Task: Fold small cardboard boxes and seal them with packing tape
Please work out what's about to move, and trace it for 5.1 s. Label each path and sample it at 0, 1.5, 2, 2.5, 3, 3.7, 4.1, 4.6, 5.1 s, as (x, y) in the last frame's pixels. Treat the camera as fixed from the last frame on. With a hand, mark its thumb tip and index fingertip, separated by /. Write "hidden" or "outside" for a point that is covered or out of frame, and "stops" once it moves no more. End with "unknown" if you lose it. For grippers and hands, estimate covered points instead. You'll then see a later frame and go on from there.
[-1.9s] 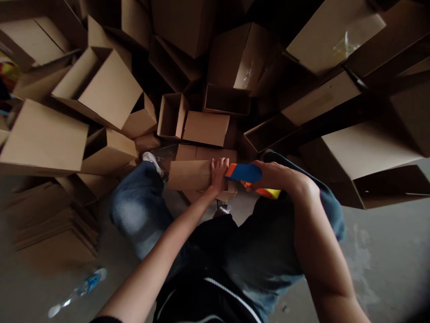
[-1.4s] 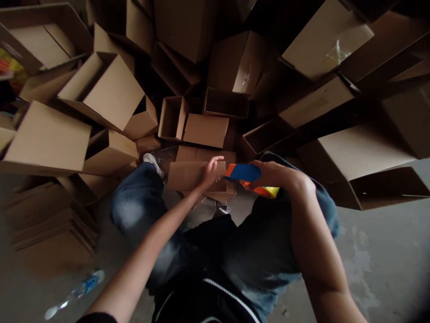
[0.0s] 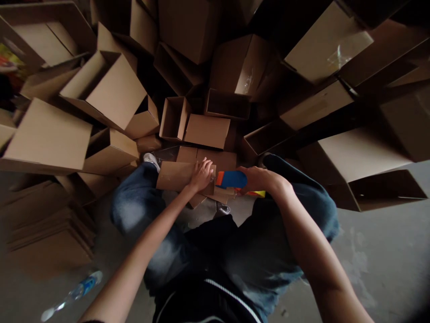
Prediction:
blue and orange tape dispenser: (237, 181) (256, 183) (254, 184) (250, 184) (248, 185) hidden hidden (225, 190) (224, 191)
left hand: (211, 169)/(214, 163) (221, 170)/(221, 162) (221, 169)/(220, 163) (221, 172)/(222, 162) (222, 170)/(220, 161) (220, 172)/(220, 162) (218, 174)/(220, 163) (220, 170)/(221, 162) (220, 168)/(221, 163)
right hand: (240, 195)/(236, 173) (255, 194)/(251, 174) (254, 194)/(249, 177) (251, 194)/(249, 176) (248, 196)/(247, 180) unknown

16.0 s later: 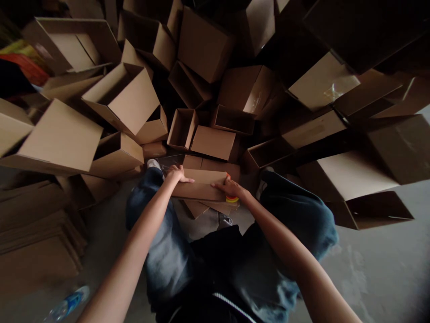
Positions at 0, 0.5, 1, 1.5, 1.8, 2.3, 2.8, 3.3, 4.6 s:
left hand: (195, 183)/(180, 166) (210, 192)/(200, 168) (210, 191)/(199, 168) (208, 191)/(200, 169) (207, 192)/(199, 169) (207, 191)/(200, 169) (208, 191)/(201, 169) stops
right hand: (213, 186)/(221, 179) (212, 184)/(224, 179) (213, 185)/(225, 171) (212, 184)/(217, 170) stops

